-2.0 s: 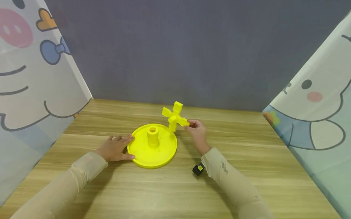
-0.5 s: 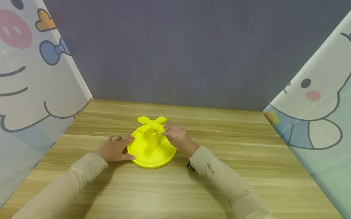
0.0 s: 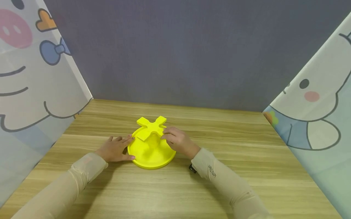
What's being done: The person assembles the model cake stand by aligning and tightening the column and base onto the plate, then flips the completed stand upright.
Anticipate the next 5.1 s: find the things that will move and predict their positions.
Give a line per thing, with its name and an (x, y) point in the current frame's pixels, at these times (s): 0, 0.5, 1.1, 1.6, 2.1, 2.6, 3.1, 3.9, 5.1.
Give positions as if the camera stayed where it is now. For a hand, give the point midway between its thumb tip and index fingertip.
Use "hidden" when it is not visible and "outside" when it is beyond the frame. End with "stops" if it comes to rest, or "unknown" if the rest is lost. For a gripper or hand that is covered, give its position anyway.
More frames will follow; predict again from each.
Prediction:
right hand: (162, 138) (164, 123) (156, 125) (158, 134) (162, 122) (160, 127) (162, 138) (157, 139) (160, 129)

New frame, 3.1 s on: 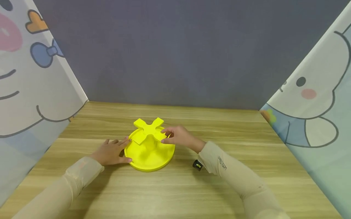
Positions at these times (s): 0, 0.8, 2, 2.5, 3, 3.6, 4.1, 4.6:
right hand: (159, 140) (154, 141) (157, 130) (151, 140) (157, 131) (157, 132) (156, 130) (177, 127)

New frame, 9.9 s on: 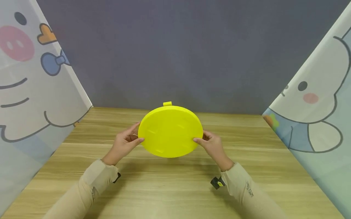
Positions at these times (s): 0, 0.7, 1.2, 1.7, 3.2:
yellow round plate with column: (171, 132) (170, 135) (165, 136) stops
yellow cross-shaped base: (168, 105) hidden hidden (166, 164) (165, 163)

